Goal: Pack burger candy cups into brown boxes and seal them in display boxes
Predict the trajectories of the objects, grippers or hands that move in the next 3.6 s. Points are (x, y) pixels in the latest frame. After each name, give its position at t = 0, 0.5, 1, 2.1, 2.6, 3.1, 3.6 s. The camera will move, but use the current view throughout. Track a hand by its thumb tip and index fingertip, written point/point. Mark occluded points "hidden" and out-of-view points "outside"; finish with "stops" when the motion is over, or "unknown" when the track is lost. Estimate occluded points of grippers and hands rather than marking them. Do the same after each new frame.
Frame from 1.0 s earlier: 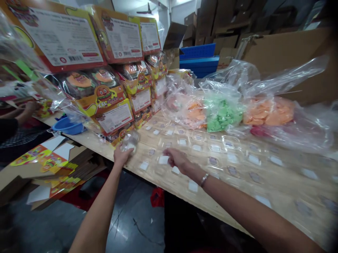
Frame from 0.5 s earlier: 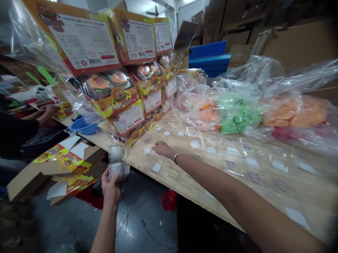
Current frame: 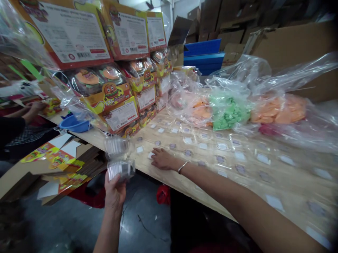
stack of clear plastic clamshell cups: (119, 160) (159, 173) (267, 210) (322, 184) (269, 169) (320, 184) (316, 188)
clear clamshell cup with white label: hidden hidden hidden outside (314, 211) (305, 213) (305, 213)
left hand: (122, 174)/(116, 166) (160, 188)/(147, 173) outside/(240, 192) (328, 214)/(307, 194) (274, 188)/(261, 181) (320, 207)/(302, 198) outside/(290, 175)
right hand: (151, 164)/(152, 159) (163, 195)/(163, 174) outside/(287, 219) outside (328, 206)/(317, 206) outside outside

